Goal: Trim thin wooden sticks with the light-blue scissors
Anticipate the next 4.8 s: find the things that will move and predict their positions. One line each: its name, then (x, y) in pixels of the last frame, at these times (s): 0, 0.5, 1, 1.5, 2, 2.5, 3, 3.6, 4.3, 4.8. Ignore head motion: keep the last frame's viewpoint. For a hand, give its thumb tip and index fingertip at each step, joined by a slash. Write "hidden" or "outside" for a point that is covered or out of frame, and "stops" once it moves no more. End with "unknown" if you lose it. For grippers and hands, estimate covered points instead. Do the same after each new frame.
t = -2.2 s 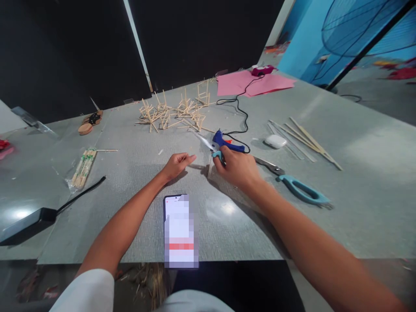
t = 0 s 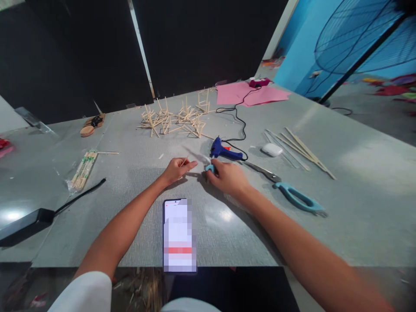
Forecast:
light-blue scissors: (208, 165) (202, 169) (206, 168) (228, 150) (205, 169) (220, 154) (235, 148) (222, 153) (206, 170) (206, 170)
left hand: (198, 163)/(186, 171) (198, 161)/(183, 172) (197, 162)/(188, 171) (197, 161)/(186, 174) (198, 168)/(190, 171) (198, 168)/(186, 172) (197, 170)/(182, 171) (194, 170)/(180, 170) stops
right hand: (209, 170)/(213, 171) (205, 172)/(208, 171) (207, 172)/(211, 173) (225, 155)/(226, 160) (206, 174)/(209, 175) (218, 161)/(221, 164) (226, 153)/(227, 158) (218, 160)/(220, 164) (207, 175)/(212, 176) (208, 174)/(213, 175)

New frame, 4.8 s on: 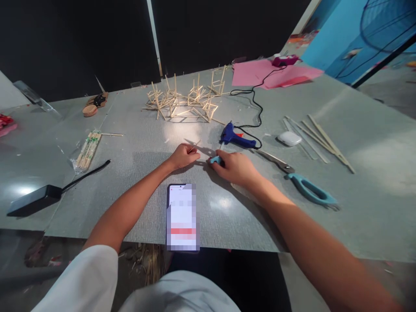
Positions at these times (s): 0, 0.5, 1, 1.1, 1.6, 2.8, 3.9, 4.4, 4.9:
light-blue scissors: (213, 156) (214, 155) (221, 145) (250, 133) (205, 149) (195, 147) (195, 148) (194, 150) (194, 146)
short thin wooden stick: (195, 146) (195, 145) (196, 143) (197, 144) (193, 140) (183, 135) (184, 136) (183, 137) (180, 136)
dark blue hot glue gun: (233, 137) (233, 137) (233, 137) (233, 137) (233, 137) (282, 111) (271, 114) (261, 109) (253, 104)
left hand: (199, 156)/(188, 156) (198, 156)/(188, 157) (199, 156)/(187, 156) (200, 155)/(187, 156) (205, 147)/(200, 155) (197, 141)/(193, 147) (198, 142)/(193, 148) (198, 144)/(193, 150) (196, 140)/(189, 149)
right hand: (215, 159)/(220, 161) (216, 158)/(220, 160) (222, 152)/(225, 155) (236, 141)/(237, 147) (205, 162)/(204, 149) (265, 118)/(260, 126) (253, 123)/(253, 123) unknown

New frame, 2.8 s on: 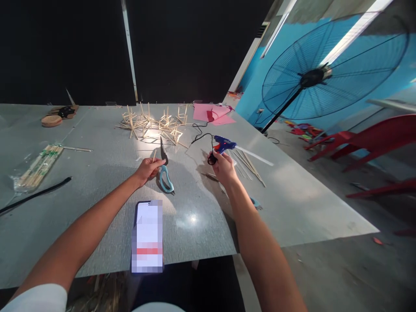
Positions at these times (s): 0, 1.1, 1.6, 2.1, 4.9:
dark blue hot glue gun: (223, 145) (217, 146) (214, 140) (211, 136) (211, 136)

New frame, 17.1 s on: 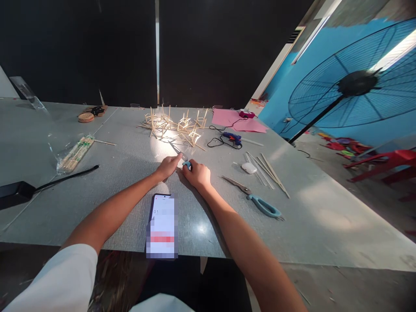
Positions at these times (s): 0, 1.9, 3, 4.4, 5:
light-blue scissors: (185, 162) (184, 162) (185, 162) (194, 169) (196, 167)
right hand: (185, 166)/(188, 168) (183, 166)/(186, 168) (185, 166)/(188, 167) (195, 174)/(197, 175) (196, 174)/(197, 168)

